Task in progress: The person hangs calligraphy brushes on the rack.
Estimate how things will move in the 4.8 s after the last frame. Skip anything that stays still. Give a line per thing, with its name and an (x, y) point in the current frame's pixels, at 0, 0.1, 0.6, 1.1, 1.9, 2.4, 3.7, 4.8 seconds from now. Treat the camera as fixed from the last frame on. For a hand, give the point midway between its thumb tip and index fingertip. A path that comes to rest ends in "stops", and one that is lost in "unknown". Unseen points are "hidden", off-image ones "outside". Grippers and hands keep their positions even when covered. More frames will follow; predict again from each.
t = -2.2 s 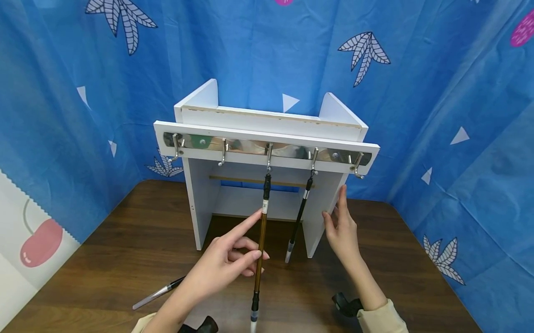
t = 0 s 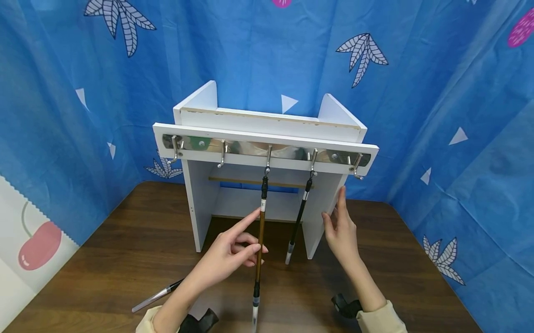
brown-handled calligraphy brush: (261, 244) (260, 244) (260, 242) (260, 240) (260, 237) (259, 235) (259, 227) (260, 220)

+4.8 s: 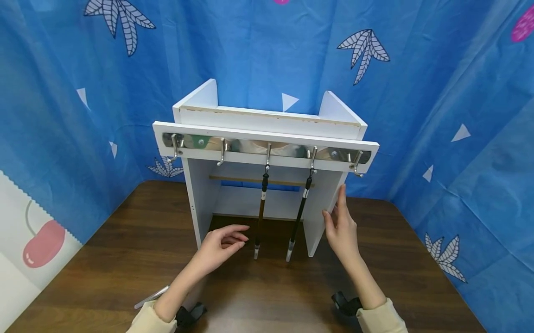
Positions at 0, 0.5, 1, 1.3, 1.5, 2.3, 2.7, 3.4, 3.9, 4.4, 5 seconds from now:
black calligraphy brush with clear cap: (165, 290) (165, 290) (165, 290) (165, 290) (165, 290) (208, 264) (207, 264) (204, 266) (202, 268) (199, 271) (194, 274)
left hand: (245, 238) (229, 243) (213, 252) (207, 259) (205, 260) (214, 263) (217, 263) (213, 263) (210, 266) (207, 269) (202, 270)

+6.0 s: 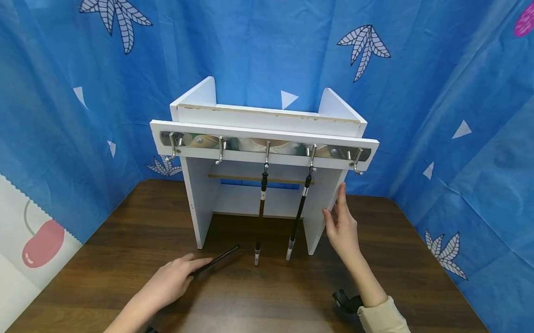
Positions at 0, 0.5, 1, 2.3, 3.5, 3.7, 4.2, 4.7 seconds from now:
black calligraphy brush with clear cap: (186, 277) (185, 275) (187, 274) (189, 266) (189, 258) (189, 257) (188, 252) (189, 250)
left hand: (198, 272) (199, 269) (199, 266) (200, 258) (196, 251) (196, 250) (192, 245) (191, 245)

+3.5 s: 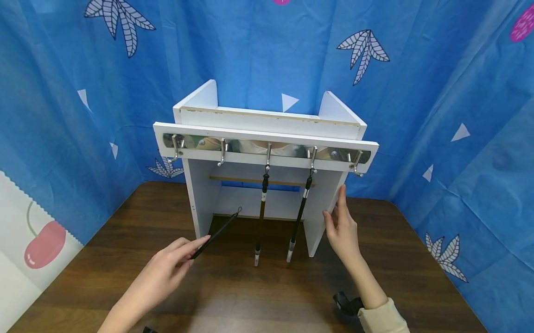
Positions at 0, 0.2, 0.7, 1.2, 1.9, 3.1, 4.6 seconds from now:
black calligraphy brush with clear cap: (190, 259) (190, 258) (189, 252) (190, 251) (193, 247) (201, 237) (206, 230)
left hand: (198, 252) (198, 251) (194, 246) (193, 245) (193, 243) (198, 233) (203, 226)

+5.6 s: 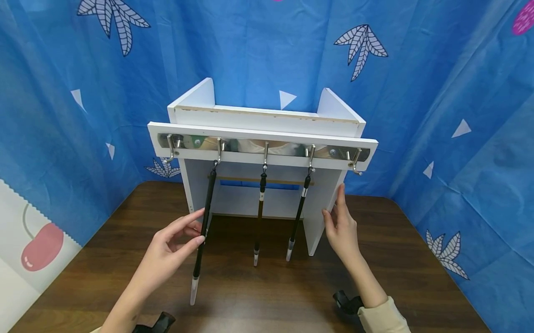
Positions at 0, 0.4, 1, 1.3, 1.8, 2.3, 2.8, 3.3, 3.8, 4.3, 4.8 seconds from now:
black calligraphy brush with clear cap: (204, 231) (203, 231) (203, 233) (202, 233) (203, 232) (205, 231) (207, 229) (209, 226) (212, 224) stops
left hand: (201, 227) (201, 227) (201, 227) (200, 228) (202, 226) (203, 224) (204, 222) (206, 222) (209, 222) stops

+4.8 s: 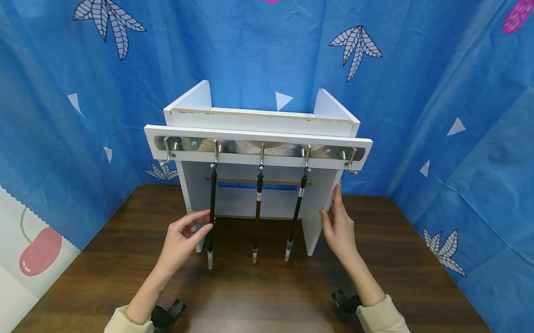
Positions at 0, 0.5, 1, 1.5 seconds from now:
left hand: (208, 222) (208, 223) (202, 228) (188, 237)

